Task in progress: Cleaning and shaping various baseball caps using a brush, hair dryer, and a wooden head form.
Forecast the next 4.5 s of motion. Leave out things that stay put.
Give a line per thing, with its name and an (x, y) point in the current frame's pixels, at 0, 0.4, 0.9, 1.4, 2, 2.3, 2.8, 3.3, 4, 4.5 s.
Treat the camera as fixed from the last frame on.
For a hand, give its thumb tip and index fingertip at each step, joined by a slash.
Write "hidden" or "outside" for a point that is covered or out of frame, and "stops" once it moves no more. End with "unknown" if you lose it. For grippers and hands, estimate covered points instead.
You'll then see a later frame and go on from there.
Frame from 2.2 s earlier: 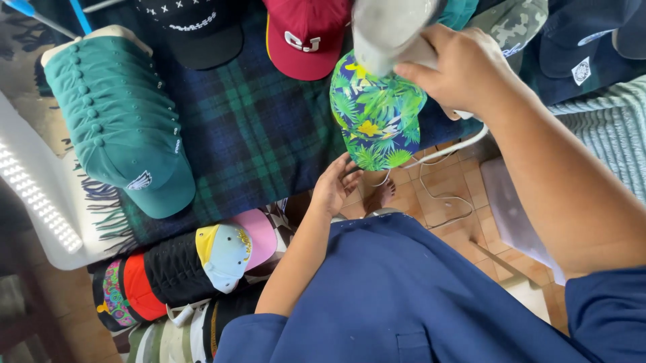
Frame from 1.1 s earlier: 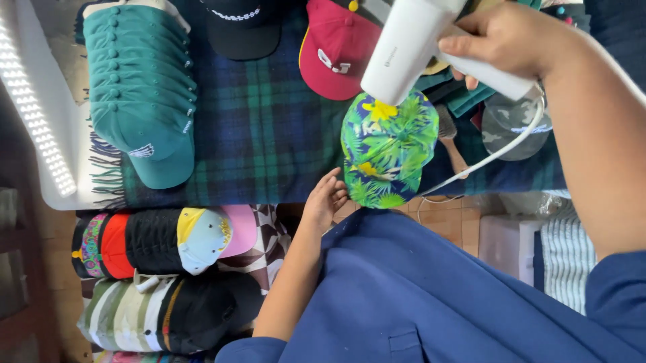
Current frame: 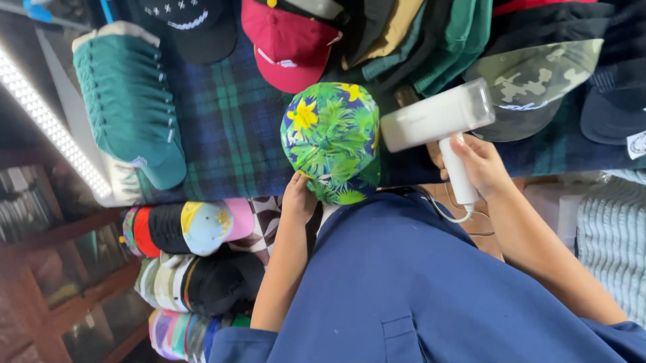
white handheld steamer/dryer: (439, 117) (443, 153) (412, 205) (344, 221) (293, 220) (343, 227) (365, 221) (313, 169) (214, 143) (210, 122)
left hand: (310, 167)/(312, 165) (309, 168)/(313, 169) (318, 192)/(320, 194) (294, 189)/(314, 185) (281, 194)/(304, 191) (288, 186)/(312, 184) (289, 184)/(314, 185) (289, 186)/(313, 184) (286, 194)/(310, 187) (285, 201)/(306, 189)
right hand: (452, 141)/(445, 149) (449, 175)/(437, 182) (418, 225)/(401, 237) (348, 246)/(356, 235) (299, 245)/(311, 225) (353, 257)/(357, 238) (339, 243)/(354, 238) (310, 202)/(334, 202) (223, 172)/(253, 145) (217, 136)/(248, 115)

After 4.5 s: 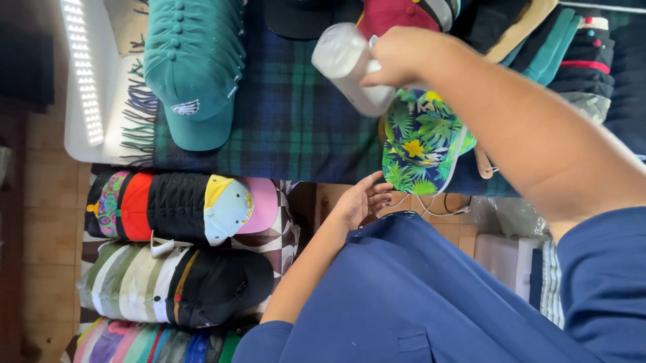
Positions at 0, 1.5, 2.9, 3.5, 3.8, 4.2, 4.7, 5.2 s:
white handheld steamer/dryer: (351, 69) (533, 101) (545, 141) (484, 181) (489, 199) (493, 191) (526, 149) (520, 160)
left hand: (374, 175)/(381, 172) (391, 155)/(394, 155) (386, 177)/(384, 184) (377, 188)/(380, 185) (381, 188)/(379, 185) (385, 186)/(383, 184) (399, 177)/(390, 182) (398, 162)/(389, 169)
right hand: (359, 82)/(392, 73) (546, 119)/(527, 131) (535, 164)/(521, 177) (462, 204)/(472, 217) (485, 217)/(471, 221) (494, 207)/(470, 206) (529, 167)/(504, 170) (521, 180)/(498, 179)

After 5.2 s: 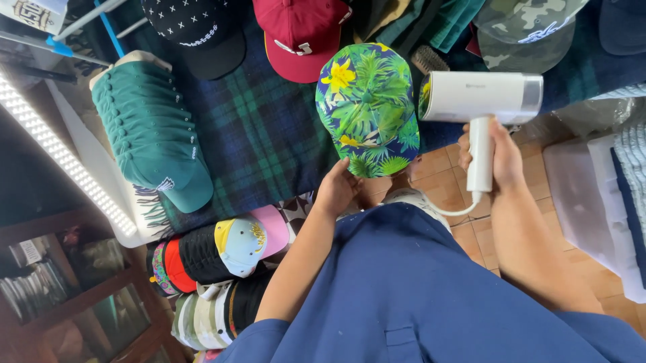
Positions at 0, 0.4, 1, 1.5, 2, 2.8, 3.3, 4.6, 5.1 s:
white handheld steamer/dryer: (481, 98) (463, 148) (430, 183) (334, 193) (355, 195) (340, 194) (364, 195) (423, 179) (418, 136)
left hand: (351, 156)/(349, 164) (356, 157)/(354, 164) (344, 158)/(351, 165) (330, 158)/(358, 162) (313, 169)/(349, 169) (323, 173)/(358, 171) (314, 168)/(351, 163) (321, 159)/(349, 164) (320, 159)/(347, 166)
right hand: (490, 122)/(466, 128) (470, 171)/(447, 174) (403, 214)/(419, 198) (347, 215)/(353, 195) (364, 220)/(376, 199) (353, 218)/(364, 195) (378, 226)/(386, 198) (405, 217)/(417, 193) (391, 179)/(407, 174)

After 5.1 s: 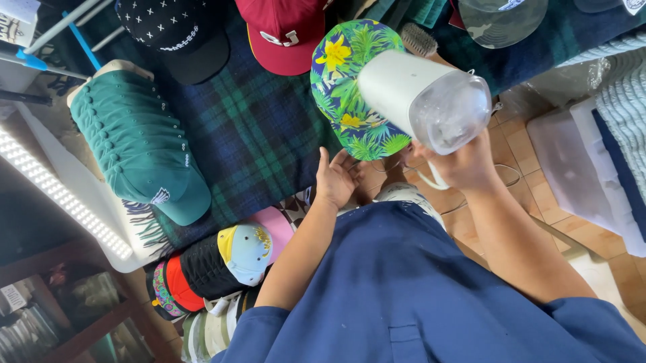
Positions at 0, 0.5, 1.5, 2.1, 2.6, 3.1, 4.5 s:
white handheld steamer/dryer: (424, 99) (374, 182) (488, 98) (408, 46) outside (512, 9) (437, 43)
wooden brush: (422, 43) (422, 43) (422, 43) (422, 43) (422, 43) (434, 53) (303, 165)
left hand: (320, 148)/(349, 151) (313, 153)/(346, 148) (318, 154)/(347, 151) (340, 157)/(352, 155) (476, 123)/(463, 128) (481, 71)/(468, 70) (337, 191)/(331, 187)
right hand: (401, 147)/(417, 140) (394, 216)/(396, 179) (471, 128)/(466, 145) (416, 78)/(408, 105) (544, 8)/(501, 33) (523, 33)/(505, 45) (446, 77)/(462, 73)

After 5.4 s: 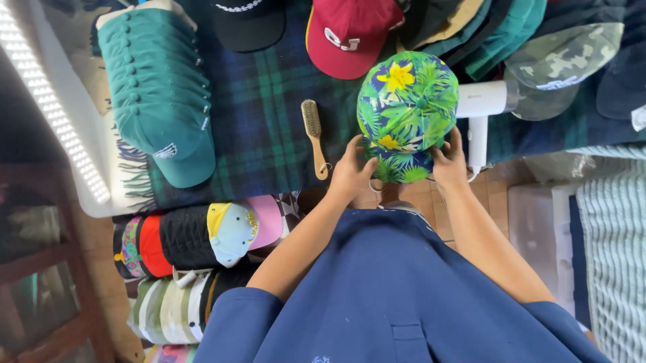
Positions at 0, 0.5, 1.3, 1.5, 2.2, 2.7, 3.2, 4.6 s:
green tropical-print cap: (407, 115) (403, 118) (414, 100) (414, 106) (410, 115) (404, 118) (403, 117) (405, 112)
left hand: (375, 162)/(359, 135) (370, 152)/(362, 150) (369, 83)/(375, 62) (392, 76)/(393, 57) (362, 127)/(365, 127) (363, 140)/(369, 149) (384, 154)/(384, 158) (390, 156)/(360, 126)
right hand: (428, 142)/(446, 119) (428, 151)/(443, 123) (448, 69)/(438, 51) (433, 70)/(422, 54) (460, 110)/(452, 103) (439, 134)/(434, 135) (437, 143)/(432, 147) (433, 140)/(439, 131)

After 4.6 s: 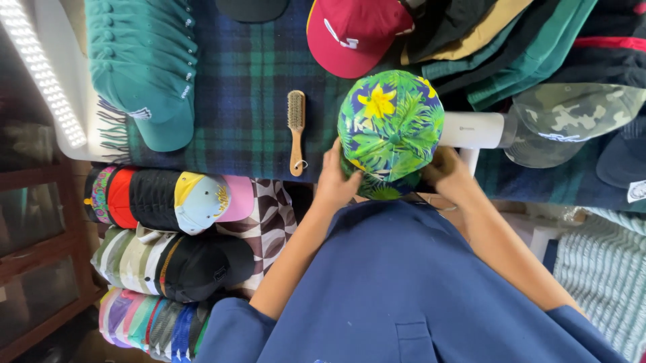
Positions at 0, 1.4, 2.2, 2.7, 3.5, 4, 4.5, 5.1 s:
green tropical-print cap: (390, 132) (390, 136) (395, 138) (389, 179) (369, 253) (443, 289) (530, 286) (547, 312)
left hand: (361, 174)/(339, 135) (337, 128)/(340, 116) (338, 134)/(339, 117) (320, 192)/(310, 124) (305, 259)/(320, 234) (402, 270)/(415, 248) (440, 286)/(460, 283) (496, 303)/(479, 273)
right hand: (414, 165)/(424, 156) (438, 138)/(441, 120) (438, 158)/(450, 122) (454, 196)/(477, 143) (453, 244)/(459, 194) (506, 307)/(496, 299) (548, 328)/(546, 312) (567, 316)/(557, 305)

